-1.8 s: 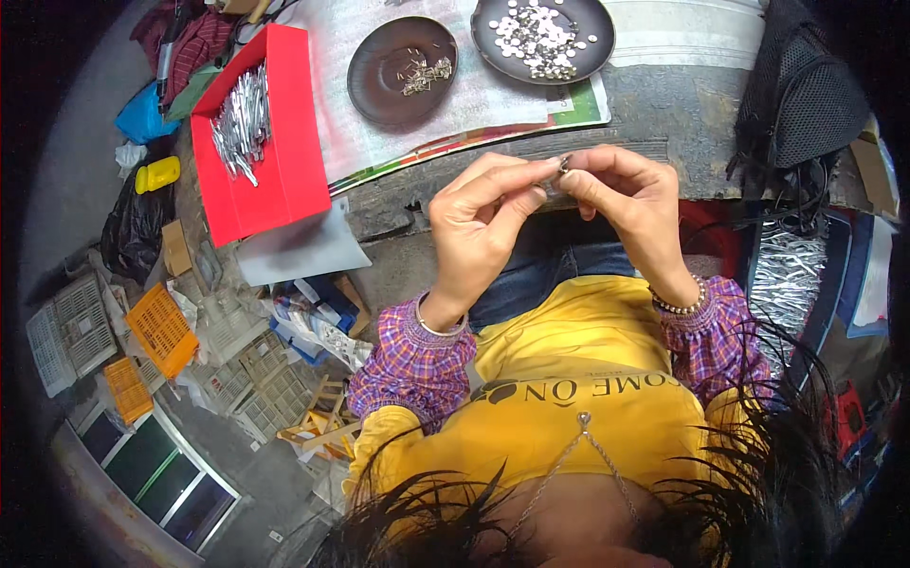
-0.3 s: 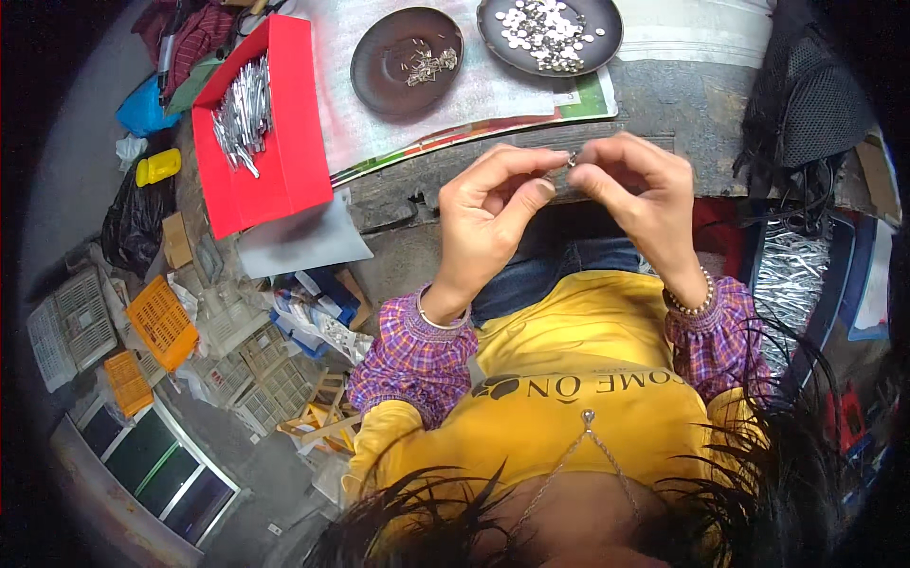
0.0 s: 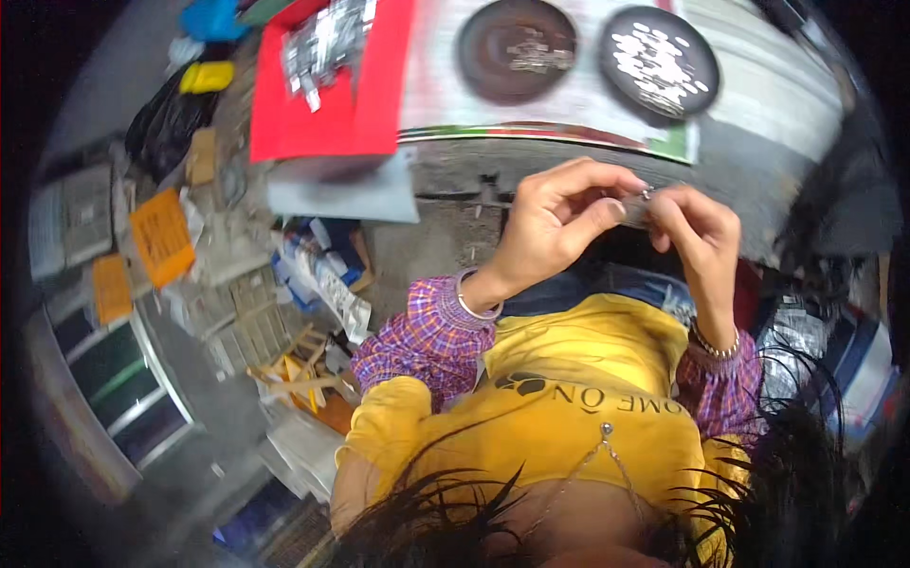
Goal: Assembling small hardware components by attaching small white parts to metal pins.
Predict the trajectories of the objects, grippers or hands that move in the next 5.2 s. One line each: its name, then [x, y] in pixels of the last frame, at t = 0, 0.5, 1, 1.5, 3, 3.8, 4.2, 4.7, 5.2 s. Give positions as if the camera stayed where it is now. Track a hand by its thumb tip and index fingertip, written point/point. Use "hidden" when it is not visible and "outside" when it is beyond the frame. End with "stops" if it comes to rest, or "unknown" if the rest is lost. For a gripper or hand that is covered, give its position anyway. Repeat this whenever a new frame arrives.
silver metal tweezer-like piece: [643, 195] [390, 175] [372, 187] [589, 202] hidden hidden hidden hidden hidden
silver metal tweezer-like piece: hidden hidden hidden hidden hidden hidden hidden [334, 62] [637, 216]
left hand: [616, 206]/[628, 185] [390, 171]/[383, 172] [376, 187]/[370, 192] [577, 215]/[583, 188] [616, 252]/[637, 254] [368, 84]/[354, 80] [364, 67]/[353, 69] [342, 71]/[354, 67] [597, 239]/[609, 229]
right hand: [656, 202]/[648, 211] [648, 196]/[639, 203] [633, 210]/[623, 207] [613, 217]/[616, 204] [796, 370]/[796, 356] [652, 314]/[656, 303] [600, 289]/[600, 283] [617, 266]/[610, 251] [642, 227]/[629, 210]

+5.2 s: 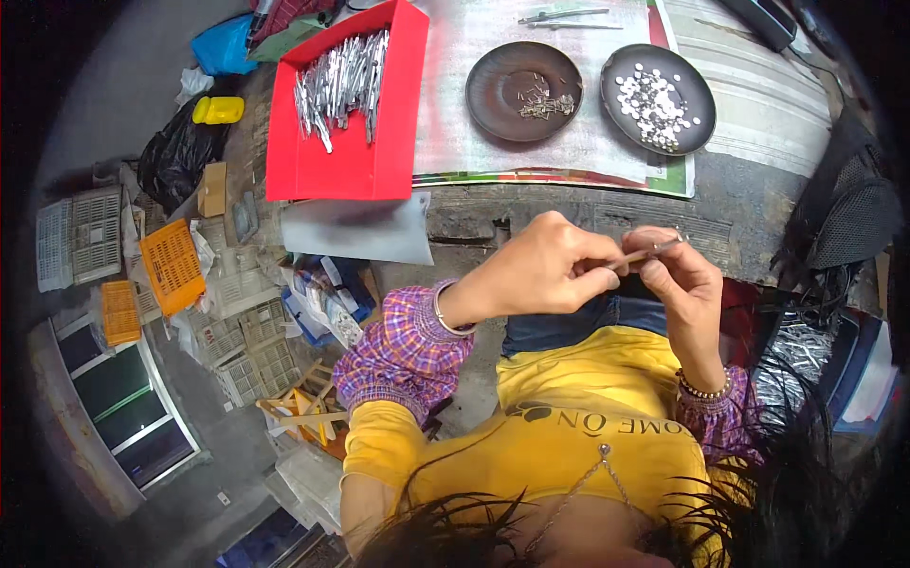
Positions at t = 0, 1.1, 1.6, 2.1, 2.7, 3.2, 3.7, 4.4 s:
silver metal tweezer-like piece: [643, 254] [637, 283] [636, 279] [640, 274] [650, 247] [644, 251] [643, 253] [638, 260]
tiny metal pin: hidden hidden hidden [537, 96] [637, 231] [634, 235] [633, 239] [633, 243]
left hand: [606, 278]/[617, 267] [536, 101]/[538, 92] [534, 95]/[533, 90] [530, 96]/[529, 98] [626, 229]/[632, 219] [626, 237]/[627, 217] [624, 239]/[628, 218] [630, 248]/[638, 214]
right hand: [648, 265]/[635, 250] [644, 274]/[622, 255] [644, 273]/[620, 256] [649, 269]/[625, 251] [653, 268]/[646, 234] [647, 278]/[648, 242] [648, 280]/[650, 244] [645, 283]/[636, 256]

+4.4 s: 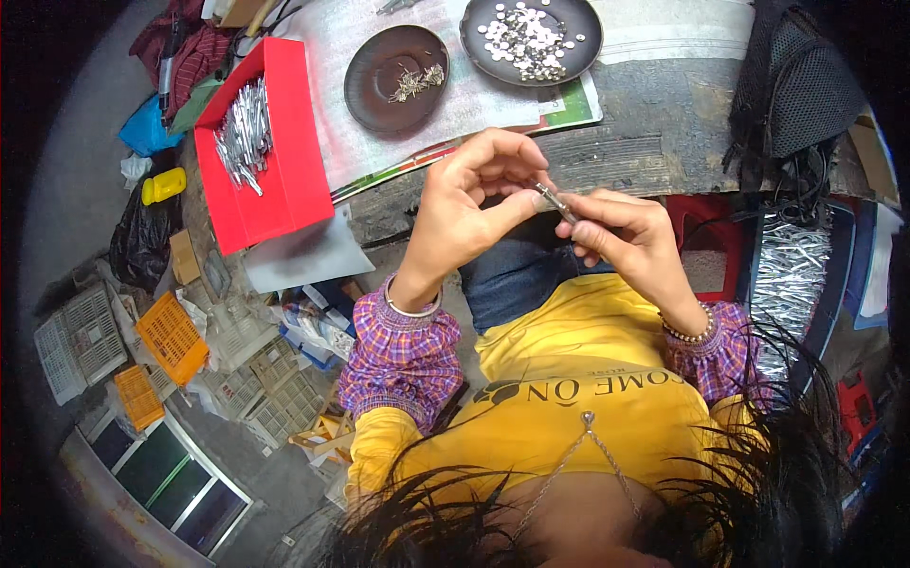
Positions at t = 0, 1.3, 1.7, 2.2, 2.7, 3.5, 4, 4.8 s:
silver metal tweezer-like piece: [559, 206] [556, 211] [557, 212] [555, 210] [544, 204] [519, 151] [540, 158] [547, 163]
small round white cap: hidden hidden hidden hidden hidden [555, 93] [548, 155] [553, 157]
left hand: [542, 197]/[539, 159] [535, 204]/[533, 176] [538, 201]/[534, 175] [525, 182]/[537, 175] [524, 194]/[527, 177] [515, 175]/[510, 147] [525, 184]/[528, 150] [529, 187]/[533, 157]

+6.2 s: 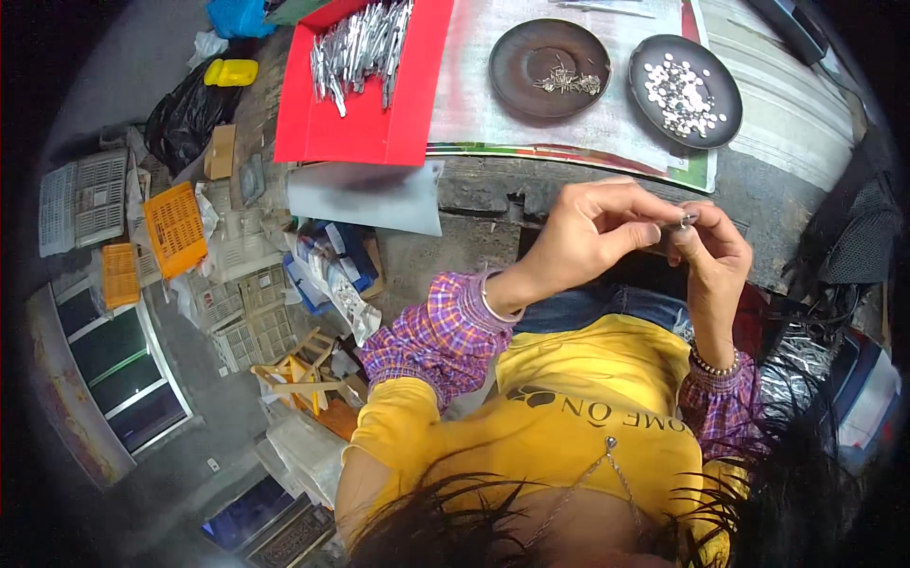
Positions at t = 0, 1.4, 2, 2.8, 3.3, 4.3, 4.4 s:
silver metal tweezer-like piece: [680, 223] [674, 224] [668, 216] [360, 207] [371, 204] [635, 247] [637, 251]
left hand: [656, 234]/[674, 217] [647, 231]/[669, 216] [645, 227]/[662, 213] [375, 197]/[376, 198] [376, 201]/[368, 207] [625, 231]/[625, 213] [630, 238]/[630, 222]
right hand: [678, 228]/[680, 217] [686, 225]/[684, 214] [697, 211]/[690, 197] [664, 237]/[657, 246] [659, 234]/[651, 242] [649, 276]/[649, 260] [647, 280]/[645, 268]

